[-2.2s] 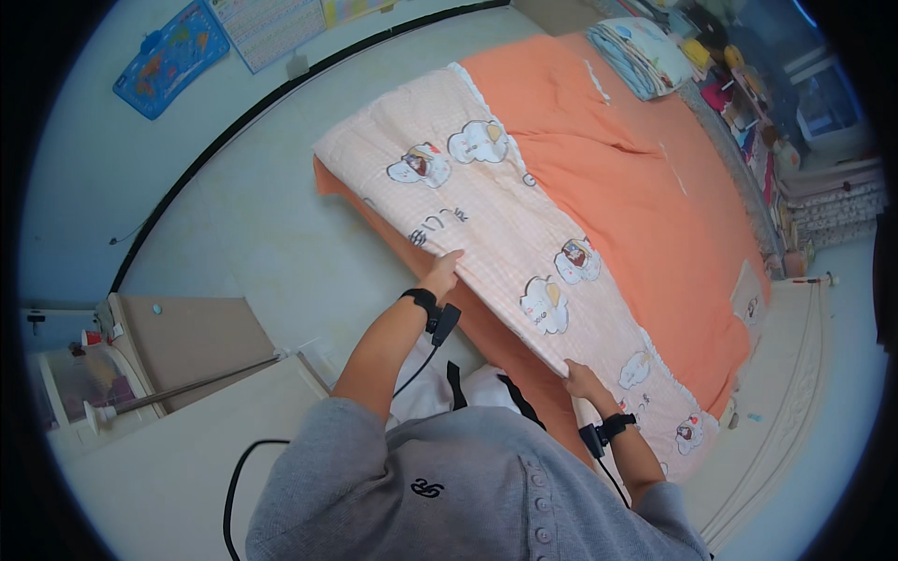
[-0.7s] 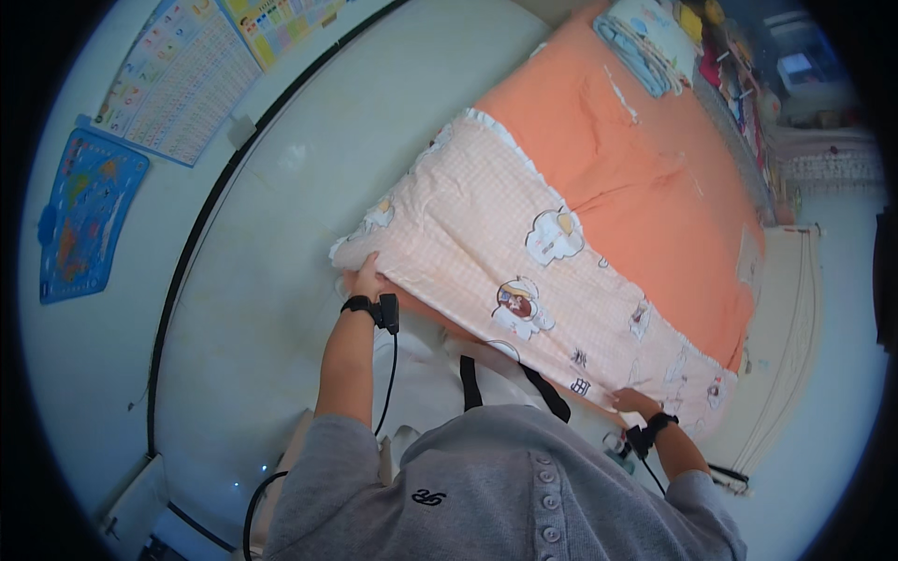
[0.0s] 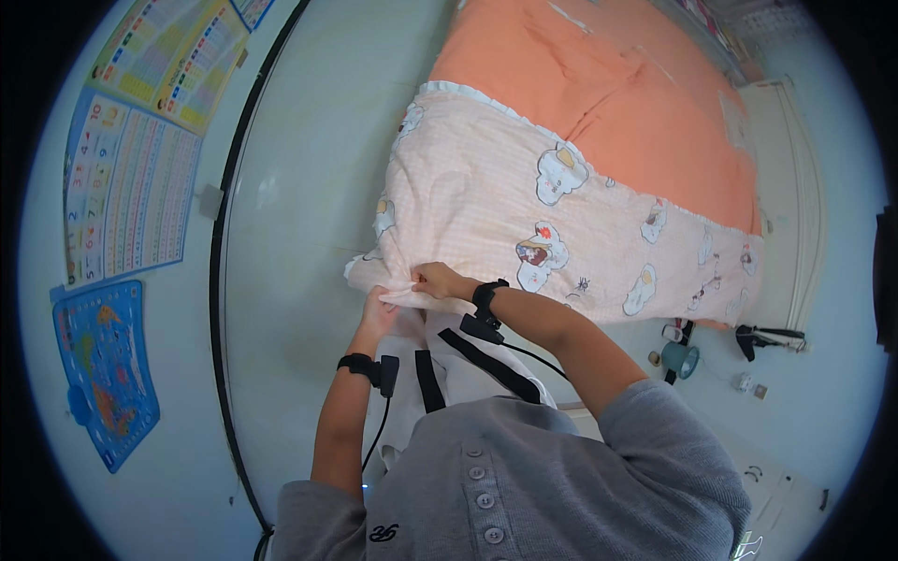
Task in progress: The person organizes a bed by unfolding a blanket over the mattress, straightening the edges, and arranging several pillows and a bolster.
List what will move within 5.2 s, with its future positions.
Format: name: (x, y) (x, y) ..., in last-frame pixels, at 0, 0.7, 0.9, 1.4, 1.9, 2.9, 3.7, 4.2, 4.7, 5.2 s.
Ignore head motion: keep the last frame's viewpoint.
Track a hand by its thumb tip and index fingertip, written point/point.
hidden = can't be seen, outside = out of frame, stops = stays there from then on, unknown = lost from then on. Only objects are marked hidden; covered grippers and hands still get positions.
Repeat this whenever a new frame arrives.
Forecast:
pink and orange cartoon blanket: (575, 175) (582, 182) (582, 190) (571, 205) (555, 207) (528, 202) (559, 139) (554, 115) (540, 88) (573, 73)
left hand: (385, 289)/(392, 284) (370, 266)/(358, 257) (333, 262)/(327, 243) (333, 271)/(327, 251) (334, 247)/(334, 236) (311, 277)/(314, 264) (385, 132)/(393, 150) (424, 88)/(433, 102) (363, 93)/(365, 102) (433, 40)/(440, 63)
right hand: (416, 292)/(417, 284) (422, 332)/(429, 325) (414, 313)/(424, 307) (419, 317)/(426, 312) (420, 313)/(432, 311) (325, 332)/(327, 303) (414, 261)/(392, 275) (365, 340)/(360, 344) (333, 112)/(371, 107) (367, 137)/(382, 134)

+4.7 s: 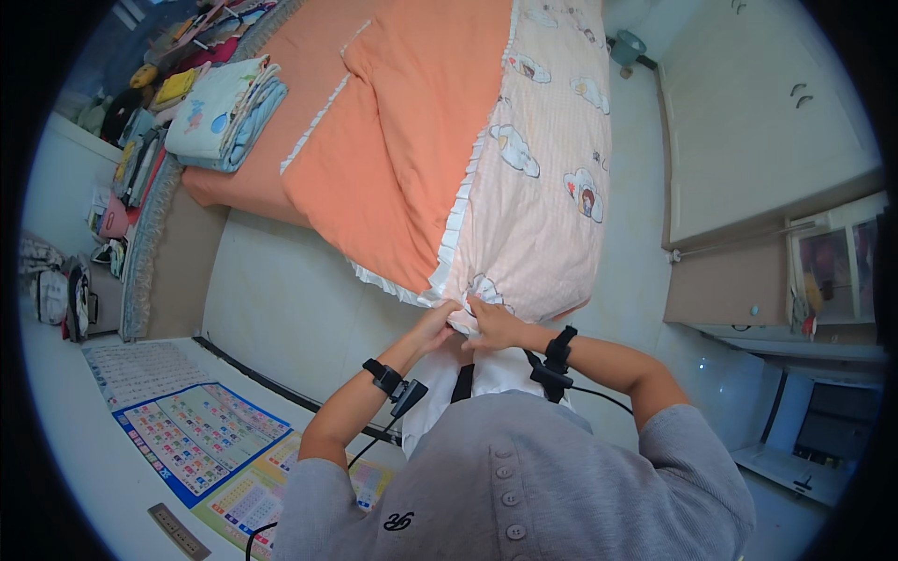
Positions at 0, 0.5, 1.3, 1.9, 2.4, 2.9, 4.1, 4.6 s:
pink and orange cartoon blanket: (470, 154) (448, 122) (418, 116) (376, 162) (404, 142) (490, 177) (496, 143) (496, 118)
left hand: (458, 308)/(464, 307) (383, 244)/(403, 240) (304, 196)/(314, 196) (238, 252)/(250, 250) (271, 177)/(277, 176) (403, 322)/(407, 320) (457, 246)/(451, 241) (433, 196)/(429, 190)
right hand: (474, 335)/(473, 301) (518, 303)/(508, 292) (542, 323)/(545, 318) (415, 332)/(417, 328) (441, 367)/(442, 362) (530, 374)/(525, 373) (527, 264)/(525, 272) (524, 161)/(512, 169)

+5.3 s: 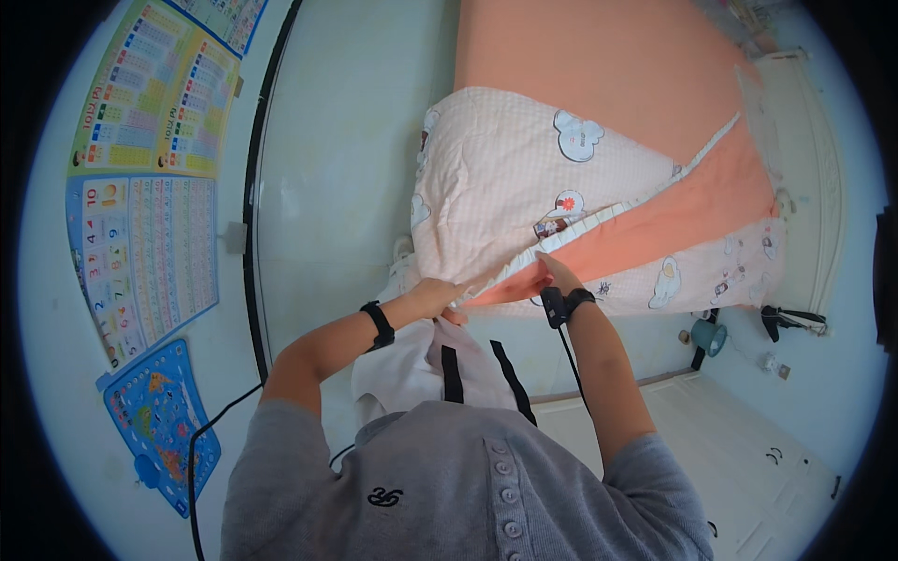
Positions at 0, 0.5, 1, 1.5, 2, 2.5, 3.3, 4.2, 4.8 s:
pink and orange cartoon blanket: (589, 210) (587, 210) (576, 226) (640, 254) (685, 286) (687, 264) (705, 247) (728, 263) (736, 264)
left hand: (453, 305)/(465, 295) (412, 190)/(416, 182) (395, 294)/(398, 286) (579, 291)/(560, 276) (598, 338)/(602, 331) (646, 277)/(632, 270) (686, 319)/(685, 318) (722, 324)/(719, 322) (752, 276)/(744, 280)
right hand: (545, 255)/(535, 266) (590, 218)/(592, 213) (543, 314)/(541, 309) (520, 309)/(513, 307) (648, 310)/(638, 303) (629, 310)/(623, 300) (706, 288)/(699, 281) (740, 290)/(734, 280) (727, 314)/(722, 309)

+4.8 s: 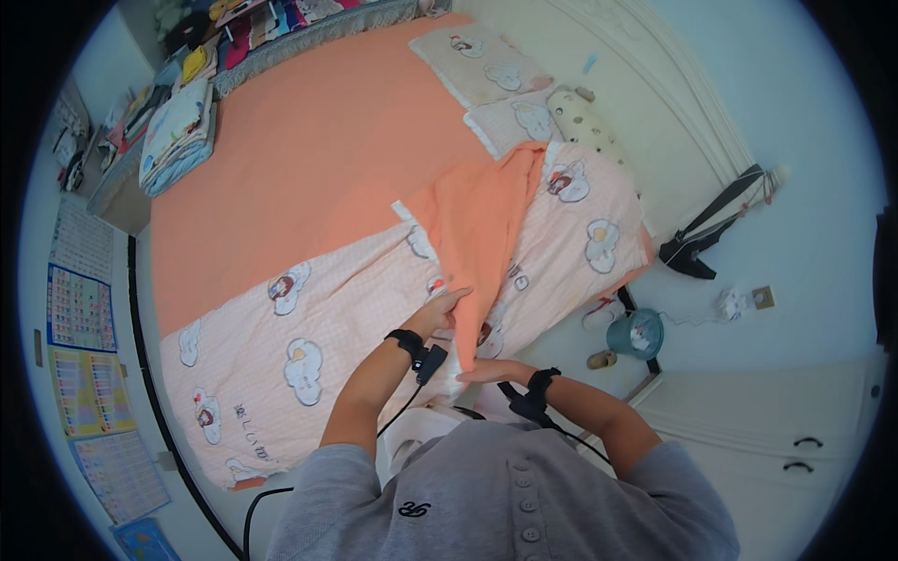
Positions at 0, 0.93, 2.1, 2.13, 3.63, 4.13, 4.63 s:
pink and orange cartoon blanket: (414, 302) (488, 276) (520, 240) (523, 235) (513, 238) (561, 209) (537, 216)
left hand: (470, 285)/(476, 296) (510, 274)/(513, 286) (590, 270)/(588, 273) (592, 265)/(590, 267) (586, 268)/(580, 269) (569, 185)/(570, 192) (650, 235)/(641, 233)
right hand: (462, 373)/(459, 367) (555, 281)/(542, 284) (541, 157)/(533, 152) (543, 158)/(534, 154) (644, 224)/(646, 225) (634, 217)/(630, 212) (635, 238)/(630, 238)

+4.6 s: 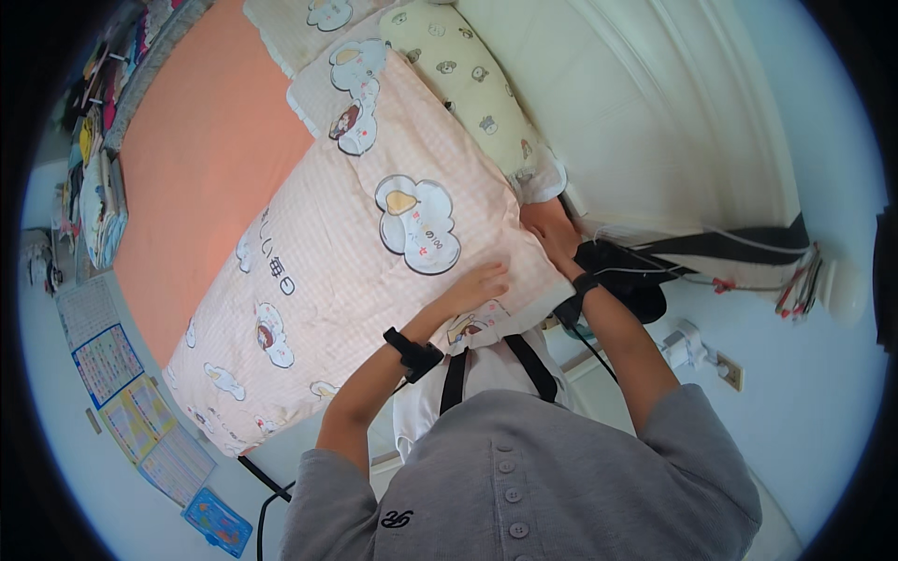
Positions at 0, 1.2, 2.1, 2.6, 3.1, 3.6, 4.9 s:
pink and orange cartoon blanket: (344, 266) (325, 263) (301, 310) (322, 277) (312, 283) (255, 346) (286, 320)
left hand: (505, 282)/(503, 266) (447, 244)/(431, 250) (435, 315)/(415, 301) (525, 257)/(516, 232) (519, 286)/(506, 243) (286, 437)/(276, 421) (326, 393)/(345, 380)
right hand: (532, 234)/(532, 226) (445, 282)/(443, 284) (315, 117)/(311, 113) (350, 9)/(347, 18) (353, 19)/(359, 19) (165, 166)/(171, 161) (300, 245)/(323, 234)

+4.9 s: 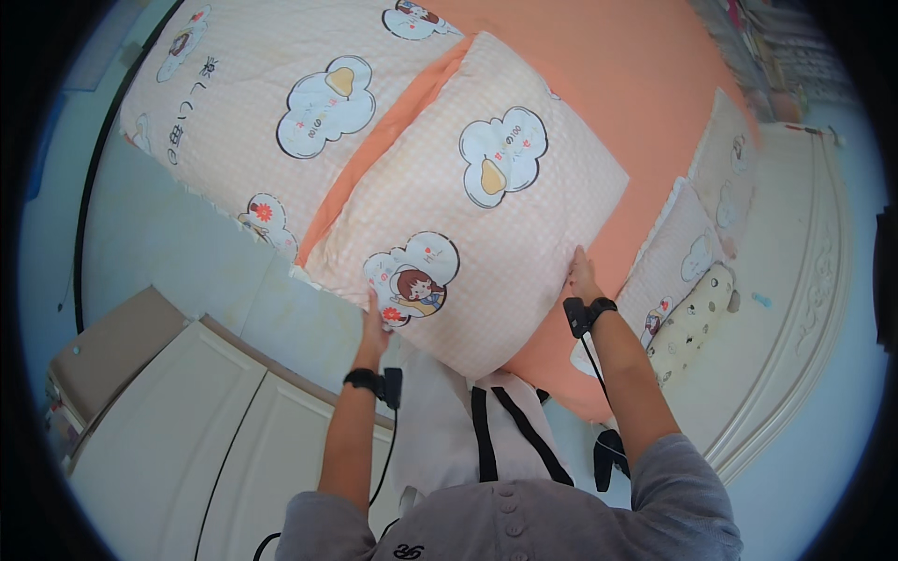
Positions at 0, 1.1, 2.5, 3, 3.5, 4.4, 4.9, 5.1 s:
pink and orange cartoon blanket: (393, 168) (459, 210) (595, 250) (529, 186) (401, 118) (388, 122) (378, 75) outside
left hand: (372, 293)/(381, 297) (471, 397)/(469, 374) (565, 324)/(554, 307) (330, 254)/(313, 248) (200, 153)/(174, 150) (205, 222)/(203, 229) (197, 217)/(209, 206) (139, 204)/(164, 184)
right hand: (578, 247)/(576, 257) (672, 196)/(659, 177) (673, 320)/(690, 310) (548, 295)/(568, 270) (312, 241)/(315, 205) (249, 10)/(310, 2) (318, 12)/(334, 5) outside

